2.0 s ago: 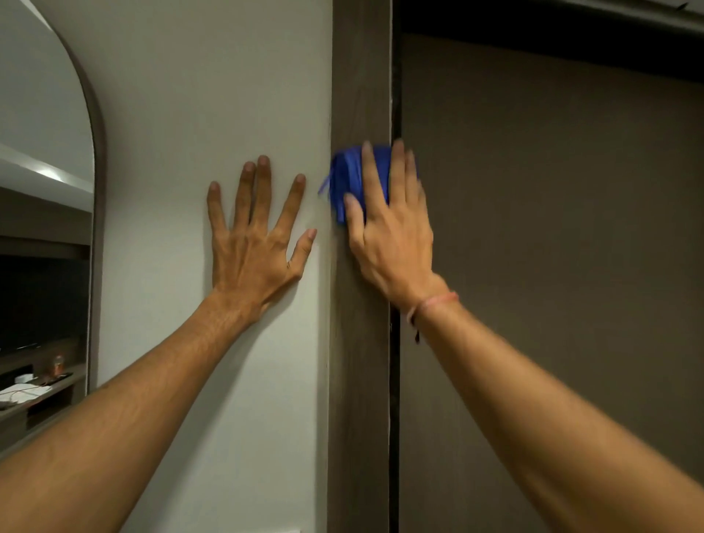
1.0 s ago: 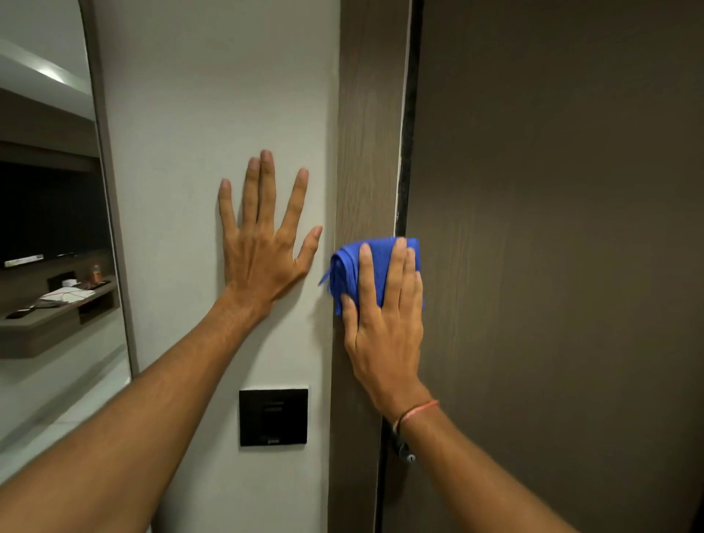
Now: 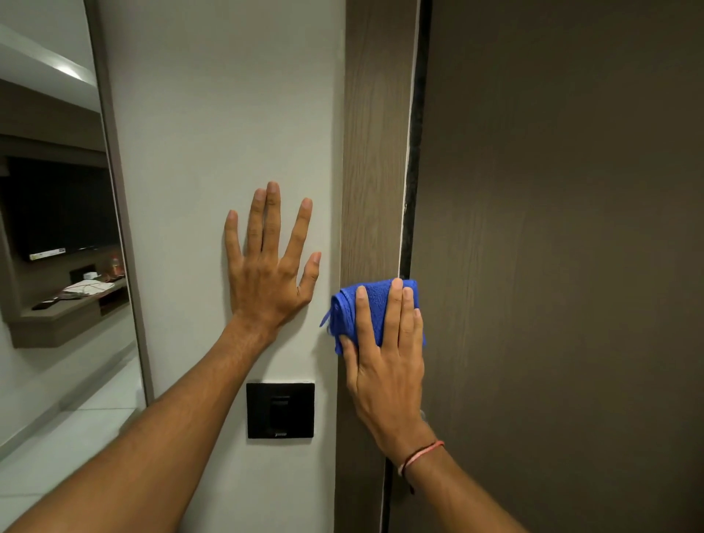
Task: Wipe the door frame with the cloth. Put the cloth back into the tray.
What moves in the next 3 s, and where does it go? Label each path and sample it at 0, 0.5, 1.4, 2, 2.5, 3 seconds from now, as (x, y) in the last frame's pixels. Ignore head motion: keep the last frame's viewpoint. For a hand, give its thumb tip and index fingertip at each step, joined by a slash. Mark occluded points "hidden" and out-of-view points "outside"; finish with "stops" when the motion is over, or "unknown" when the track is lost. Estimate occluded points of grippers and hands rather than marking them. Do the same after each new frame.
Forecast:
blue cloth: (376, 315) (385, 57) (368, 310) outside outside outside
left hand: (311, 249)/(295, 198) (313, 248)/(296, 198) (351, 293)/(334, 280) (682, 491)/(687, 488) outside outside
right hand: (348, 322)/(368, 279) (349, 73)/(382, 19) (380, 307)/(398, 264) outside outside outside

